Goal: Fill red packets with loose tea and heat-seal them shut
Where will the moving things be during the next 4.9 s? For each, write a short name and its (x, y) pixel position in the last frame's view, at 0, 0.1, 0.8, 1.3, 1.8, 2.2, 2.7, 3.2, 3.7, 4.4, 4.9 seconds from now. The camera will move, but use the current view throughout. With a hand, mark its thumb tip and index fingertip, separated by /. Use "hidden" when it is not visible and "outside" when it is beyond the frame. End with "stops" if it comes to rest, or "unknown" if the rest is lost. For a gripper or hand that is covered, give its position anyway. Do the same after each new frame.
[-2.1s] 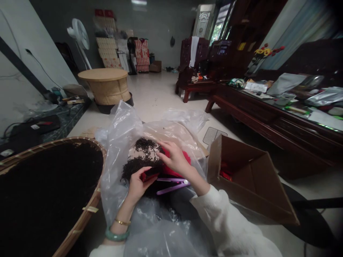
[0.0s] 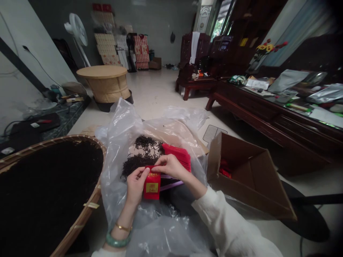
purple heat sealer: (171, 184) (171, 184) (166, 183) (156, 168) (155, 168) (155, 168) (156, 168) (155, 168) (155, 169) (167, 159) (174, 163)
red packet with gold label: (152, 183) (152, 183) (143, 178) (152, 184) (152, 185) (153, 186) (151, 186) (152, 186) (151, 188) (150, 185) (150, 187)
left hand: (150, 168)/(149, 170) (152, 170)/(149, 168) (150, 170)/(147, 168) (160, 179)/(156, 174) (159, 177)/(156, 174) (160, 178)/(156, 175) (159, 178)/(155, 174) (151, 169)/(150, 166) (150, 168)/(149, 168) (150, 168)/(148, 170) (149, 167)/(150, 171)
right hand: (150, 170)/(154, 169) (149, 170)/(153, 170) (168, 189)/(164, 175) (150, 177)/(149, 168) (151, 174)/(153, 172) (151, 173)/(152, 171) (152, 174)/(152, 169) (152, 174)/(152, 171) (151, 174)/(151, 172) (165, 164)/(167, 157) (149, 171)/(150, 173)

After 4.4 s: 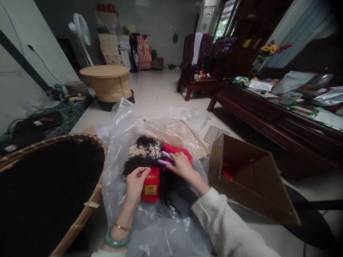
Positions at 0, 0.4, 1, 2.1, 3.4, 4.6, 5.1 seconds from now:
purple heat sealer: (169, 159) (173, 165) stops
red packet with gold label: (151, 185) (151, 188) (242, 147) hidden hidden hidden hidden
red packet with gold label: hidden hidden hidden (173, 150) (153, 172) (150, 170) (151, 174)
left hand: (151, 168)/(149, 170) (150, 167)/(151, 172) (138, 163)/(139, 160) (146, 167)/(146, 165) (149, 173)/(149, 171) (141, 168)/(144, 164) (140, 166)/(145, 164)
right hand: (166, 164)/(168, 157) (150, 171)/(151, 174) (223, 151)/(215, 147) (175, 150)/(176, 155) (159, 161)/(157, 150) (155, 174)/(152, 170) (156, 174)/(148, 172)

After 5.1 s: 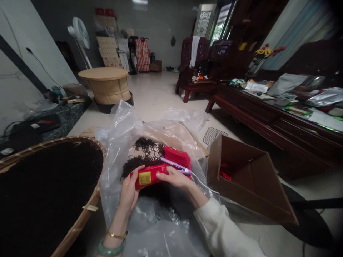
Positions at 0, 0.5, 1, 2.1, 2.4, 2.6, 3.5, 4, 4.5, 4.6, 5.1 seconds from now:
red packet with gold label: (150, 176) (153, 178) (138, 173) (133, 175) (133, 175) (134, 172) (138, 171) (138, 171) (136, 171) (136, 172) (141, 175)
handful of loose tea: hidden hidden hidden hidden (144, 163) (148, 153) (142, 162) (145, 162) (140, 166) (139, 164) hidden
left hand: (138, 168)/(144, 166) (149, 181)/(151, 167) (142, 174)/(135, 166) (139, 175)/(128, 167) (138, 174)/(129, 167) (139, 172)/(130, 164) (144, 171)/(137, 162) (144, 171)/(136, 162) (142, 173)/(132, 163) (141, 174)/(133, 164) (148, 173)/(138, 162)
right hand: (155, 175)/(147, 174) (149, 167)/(141, 179) (155, 136)/(144, 149) (145, 184)/(137, 170) (147, 170)/(139, 162) (149, 161)/(142, 153) (146, 164)/(140, 163) (142, 168)/(137, 158) (138, 173)/(135, 167) (138, 179)/(138, 172) (145, 175)/(147, 176)

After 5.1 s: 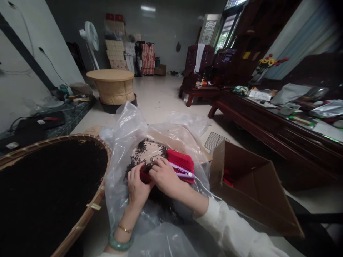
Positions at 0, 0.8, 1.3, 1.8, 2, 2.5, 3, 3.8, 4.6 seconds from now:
purple heat sealer: (181, 171) (181, 171) (181, 171) (181, 171) (173, 167) (172, 165) (160, 177) (164, 176) (164, 177)
red packet with gold label: (145, 176) (153, 187) (153, 191) (155, 191) (152, 189) (151, 187) (156, 194) (155, 196) (155, 199)
left hand: (152, 175)/(143, 163) (158, 188)/(155, 179) (160, 188)/(156, 180) (162, 188)/(158, 180) (160, 184)/(156, 178) (159, 183)/(155, 178) (164, 188)/(159, 182) (165, 190)/(160, 184) (156, 175)/(154, 174)
right hand: (150, 177)/(152, 177) (148, 172)/(150, 174) (150, 179)/(149, 180) (153, 174)/(155, 178) (164, 170)/(164, 163) (169, 174)/(168, 161) (159, 182)/(159, 179) (160, 181)/(158, 175) (160, 184)/(159, 181)

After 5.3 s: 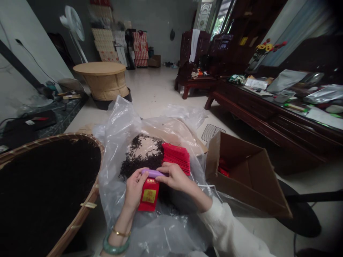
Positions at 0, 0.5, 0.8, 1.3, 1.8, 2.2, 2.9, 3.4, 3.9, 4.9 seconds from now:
purple heat sealer: (155, 173) (168, 160) (182, 174) stops
red packet with gold label: (149, 194) (149, 189) (152, 191) (203, 163) hidden hidden hidden hidden hidden hidden
red packet with gold label: hidden hidden hidden hidden hidden (174, 148) (150, 173) (151, 175) (153, 176) (157, 167)
left hand: (149, 171)/(148, 170) (150, 173)/(148, 172) (153, 173)/(151, 176) (138, 167)/(142, 163) (146, 169)/(146, 166) (145, 170)/(146, 166) (146, 173)/(148, 170) (147, 173)/(148, 170) (151, 173)/(151, 171) (151, 165)/(151, 164)
right hand: (155, 179)/(154, 177) (166, 166)/(167, 157) (156, 173)/(156, 170) (202, 157)/(195, 157) (175, 148)/(176, 149) (176, 150)/(176, 154) (156, 163)/(149, 154) (156, 160)/(153, 153) (158, 161)/(158, 160) (163, 171)/(161, 167)

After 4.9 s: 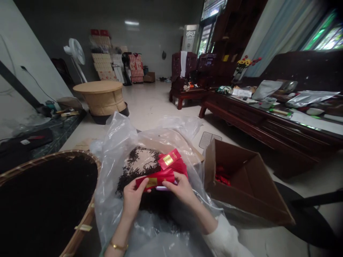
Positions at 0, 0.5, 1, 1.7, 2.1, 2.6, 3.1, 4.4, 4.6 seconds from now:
red packet with gold label: (154, 180) (144, 202) (147, 185) (134, 187) (131, 187) (132, 185) (135, 184) (134, 182) (136, 179)
handful of loose tea: hidden hidden hidden hidden hidden (148, 165) (141, 177) (140, 175) hidden
left hand: (148, 178)/(149, 177) (133, 190)/(143, 185) (140, 190)/(145, 175) (137, 189)/(132, 176) (135, 188)/(129, 176) (135, 186)/(129, 175) (138, 186)/(134, 174) (139, 184)/(131, 174) (142, 180)/(133, 171)
right hand: (160, 183)/(159, 179) (153, 191)/(142, 198) unknown

